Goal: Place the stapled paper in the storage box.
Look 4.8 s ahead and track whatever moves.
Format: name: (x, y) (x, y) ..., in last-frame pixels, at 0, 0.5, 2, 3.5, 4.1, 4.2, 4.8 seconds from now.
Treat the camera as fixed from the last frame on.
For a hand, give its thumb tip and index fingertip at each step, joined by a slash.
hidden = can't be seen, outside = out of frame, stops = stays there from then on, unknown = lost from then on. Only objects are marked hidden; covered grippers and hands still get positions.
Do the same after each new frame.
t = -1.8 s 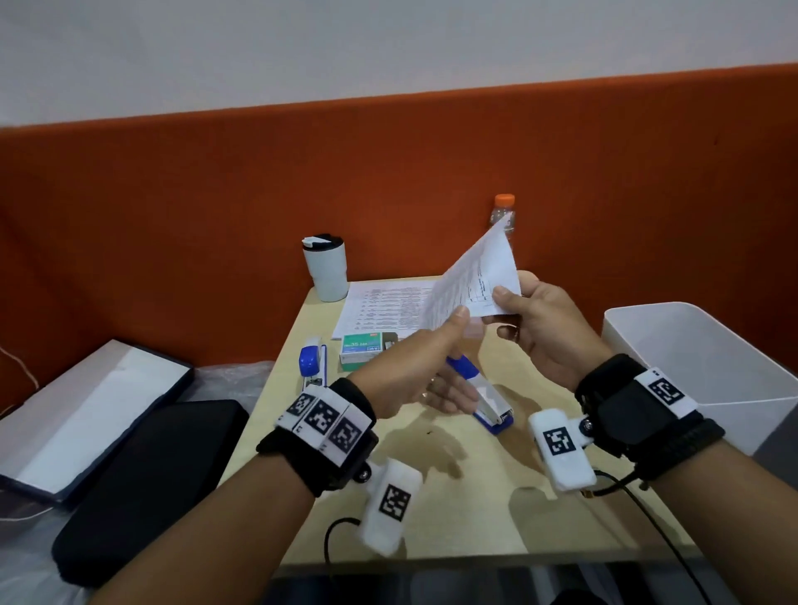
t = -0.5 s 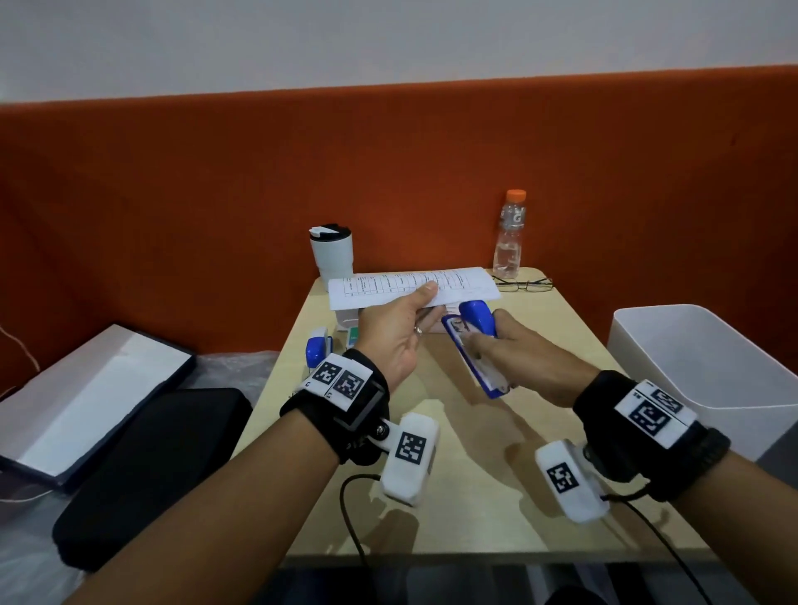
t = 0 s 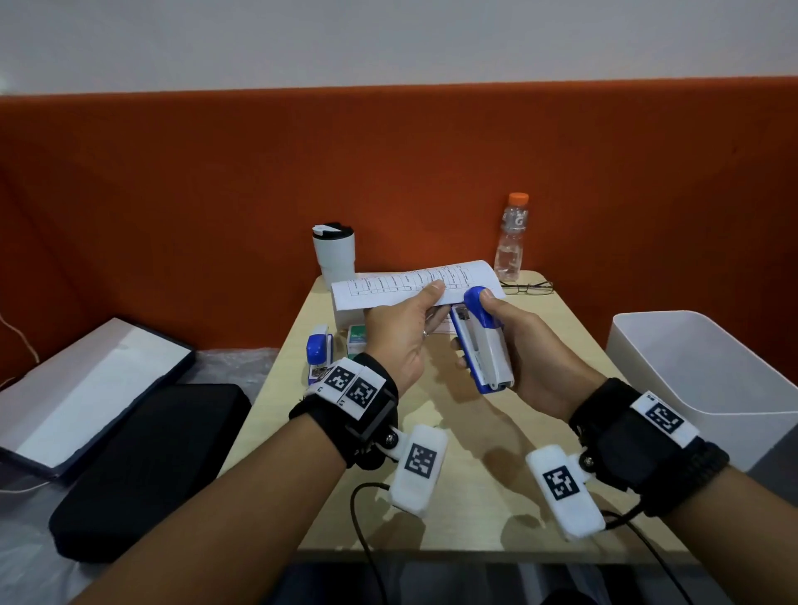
folded white printed paper: (414, 284) (413, 287) (428, 299) (423, 288) (426, 287) (427, 286) (448, 296)
blue and white stapler: (483, 341) (485, 336) (496, 345) (491, 397) (496, 404) stops
left hand: (444, 291)/(432, 284) (443, 291)/(427, 283) (460, 307)/(443, 297) (454, 290)/(447, 292) (458, 289)/(453, 287) (457, 288)/(451, 284) (469, 286)/(463, 280)
right hand: (479, 290)/(453, 314) (480, 289)/(455, 305) (476, 289)/(463, 309) (461, 393)/(474, 380) (462, 324)/(504, 335) (490, 299)/(526, 310) (490, 276)/(492, 276)

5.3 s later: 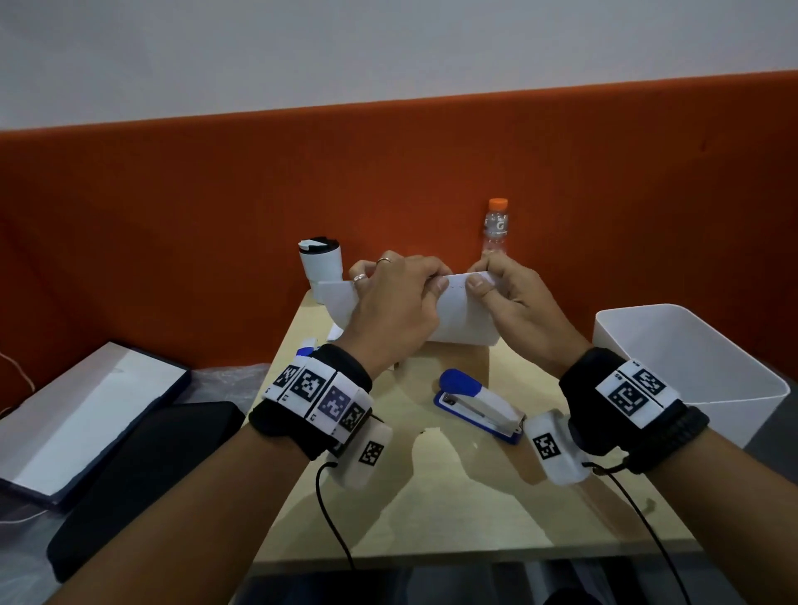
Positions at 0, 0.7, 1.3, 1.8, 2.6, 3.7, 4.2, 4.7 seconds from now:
folded white printed paper: (436, 308) (447, 327) (453, 282) (453, 267) (467, 259) (594, 287) (669, 298) (727, 315)
left hand: (443, 272)/(452, 275) (444, 280)/(453, 289) (425, 278)/(423, 271) (412, 254)/(414, 248) (426, 243)/(426, 238) (540, 329)/(551, 283) (594, 370)/(609, 296) (646, 402)/(637, 356)
right hand: (470, 277)/(467, 292) (472, 282)/(469, 298) (475, 301)/(481, 263) (508, 277)/(527, 288) (528, 265)/(540, 269) (597, 252)/(610, 251) (656, 264)/(653, 270) (775, 280)/(774, 291)

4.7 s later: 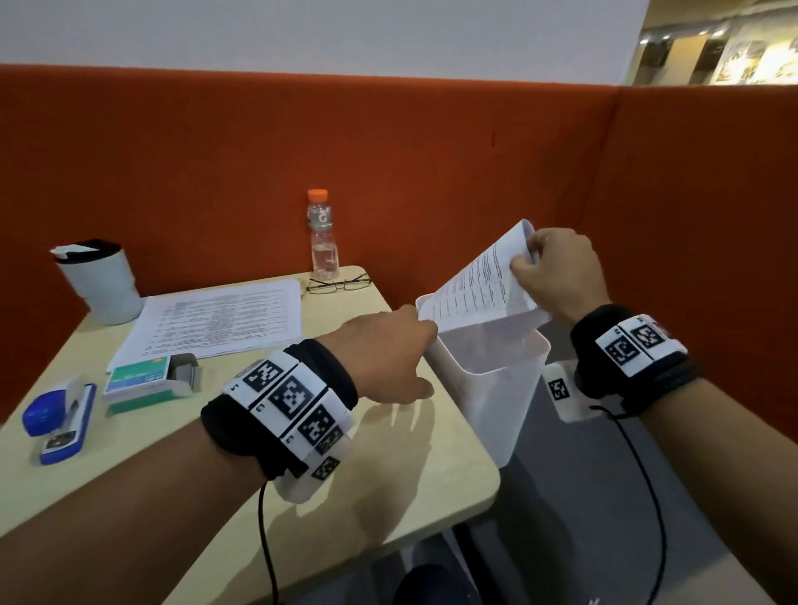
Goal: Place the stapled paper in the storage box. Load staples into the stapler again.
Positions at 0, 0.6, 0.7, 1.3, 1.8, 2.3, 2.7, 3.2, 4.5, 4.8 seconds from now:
folded white printed paper: (489, 293) (506, 308) (493, 323) hidden hidden hidden (459, 360) stops
blue and white stapler: (299, 422) (299, 422) (299, 422) (299, 422) (299, 422) (287, 420) (245, 425) (209, 442) (336, 357) (331, 358)
left hand: (431, 385)/(427, 341) (443, 398)/(436, 354) (444, 402)/(438, 359) (436, 398)/(430, 357) (348, 372)/(337, 358) (222, 439)/(245, 389) (229, 435)/(206, 428) (227, 427)/(156, 442) (321, 384)/(307, 357) (305, 403)/(291, 381)
right hand: (525, 258)/(525, 267) (532, 260)/(537, 261) (512, 284)/(518, 284) (464, 341)/(468, 344) (366, 339)/(376, 348) (266, 431)/(277, 393) (268, 387)/(244, 386) (219, 396)/(236, 397) (330, 336)/(347, 323) (325, 335)/(348, 327)

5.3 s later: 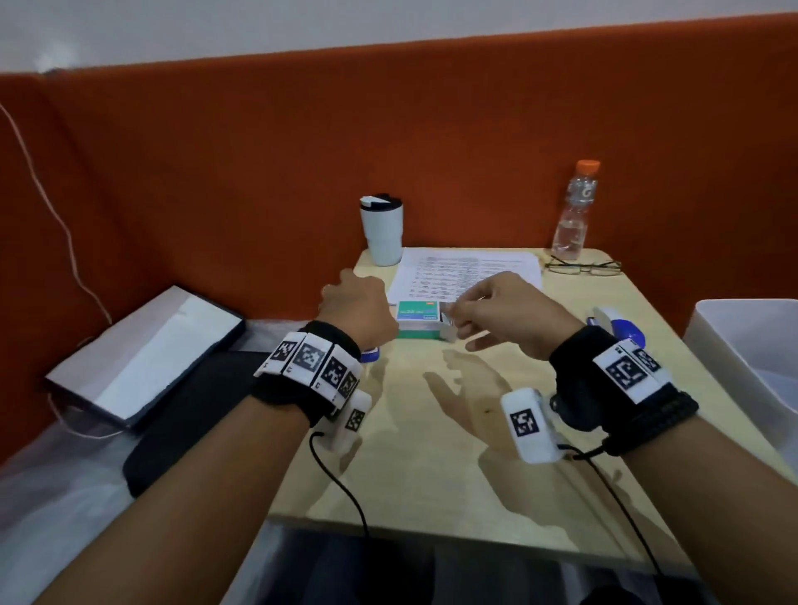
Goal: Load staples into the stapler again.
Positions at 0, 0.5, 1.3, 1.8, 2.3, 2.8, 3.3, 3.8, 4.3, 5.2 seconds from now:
blue and white stapler: (369, 349) (398, 344) (478, 365) (510, 371) (487, 370) (469, 372) (463, 372) (478, 368) stops
green staple box: (423, 319) (423, 319) (423, 319) (423, 319) (423, 319) (423, 319) (423, 319) (442, 320) stops
left hand: (390, 320)/(378, 300) (387, 348)/(401, 327) (503, 364)/(484, 355) (531, 371)/(510, 363) (490, 312)/(501, 294) (411, 334)/(414, 319) (398, 381)/(389, 363) (444, 327)/(438, 296) (432, 335)/(441, 300) (428, 331)/(443, 302)
right hand: (446, 308)/(456, 320) (451, 366)/(447, 366) (492, 393)/(492, 371) (520, 403)/(531, 385) (528, 401)/(543, 382) (527, 400)/(536, 378) (532, 400)/(539, 376) (491, 351)/(514, 342) (460, 312)/(457, 317) (457, 317)/(470, 325)

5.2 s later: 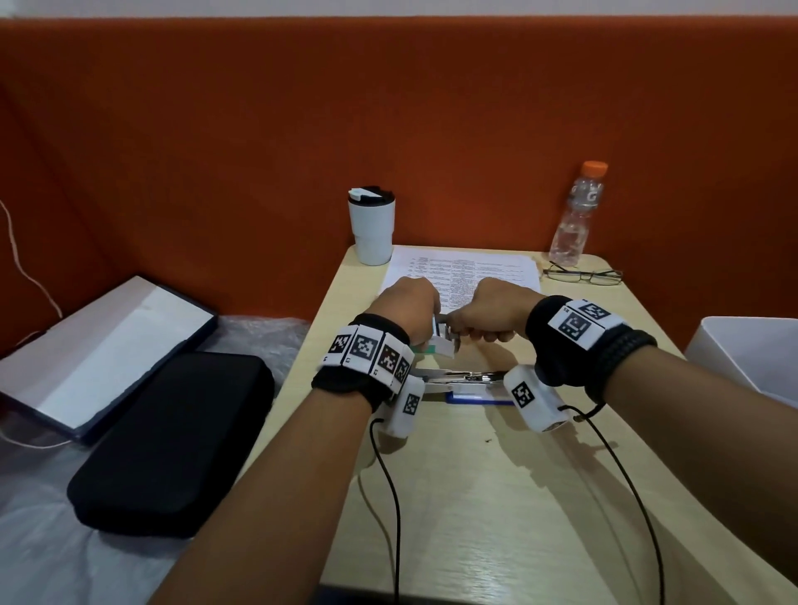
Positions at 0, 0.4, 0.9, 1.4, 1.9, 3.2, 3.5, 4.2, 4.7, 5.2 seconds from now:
blue and white stapler: (461, 387) (461, 387) (461, 387) (461, 387) (461, 387) (489, 386) (490, 384) (463, 381) (476, 380) (493, 380)
green staple box: (434, 338) (441, 348) (458, 370) stops
strip of metal staples: (443, 319) (487, 320) (530, 342) (523, 354) (502, 374) hidden hidden hidden hidden hidden
left hand: (420, 344)/(437, 312) (471, 336)/(474, 290) (517, 330)/(524, 336) (517, 353)/(518, 342) (462, 384)/(478, 378) (467, 384)/(480, 369) (458, 395)/(468, 370) (378, 396)/(387, 364) (434, 346)/(444, 304) (523, 374)/(526, 344)
right hand: (454, 330)/(467, 340) (499, 329)/(503, 339) (538, 340)/(540, 348) (535, 361)/(532, 358) (527, 376)/(517, 372) (522, 390)/(509, 383) (529, 396)/(527, 378) (530, 405)/(527, 390) (532, 404)/(525, 391) (531, 404)/(538, 389)

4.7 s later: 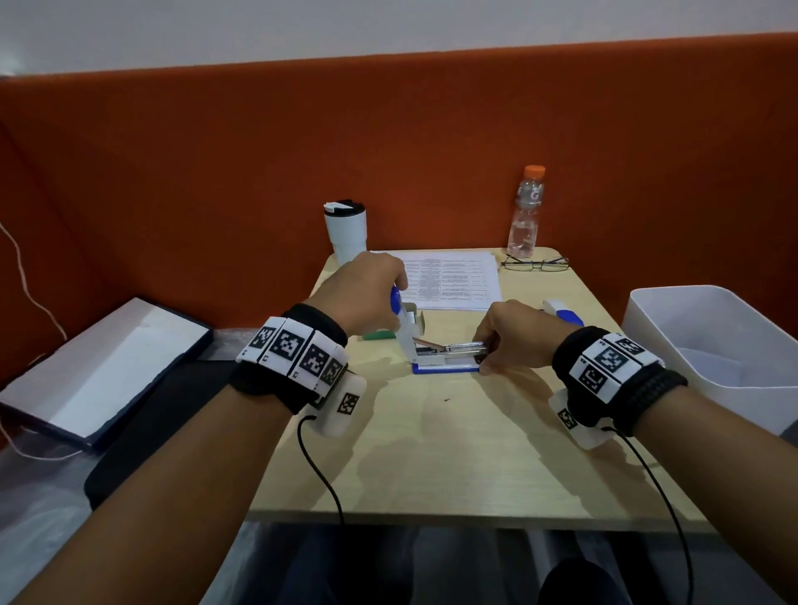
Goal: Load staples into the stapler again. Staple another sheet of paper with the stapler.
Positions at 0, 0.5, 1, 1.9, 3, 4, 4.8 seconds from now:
blue and white stapler: (436, 354) (453, 352) (459, 348) (474, 346) (471, 348) (484, 374) (484, 375)
green staple box: (397, 324) (397, 324) (397, 324) (407, 319) hidden (351, 307) (351, 307)
white sheet with printed table: (436, 278) (436, 278) (436, 278) (436, 278) (436, 278) (444, 271) (464, 263)
left hand: (396, 324)/(402, 290) (471, 343)/(473, 319) (456, 357)/(450, 341) (404, 328)/(408, 306) (379, 323)/(382, 311) (470, 309)/(467, 296) (467, 279)/(460, 283)
right hand: (484, 370)/(479, 360) (483, 370)/(488, 356) (467, 364)/(495, 366) (464, 314)/(462, 330) (464, 317)/(461, 335) (472, 337)/(492, 356) (507, 264)/(501, 287)

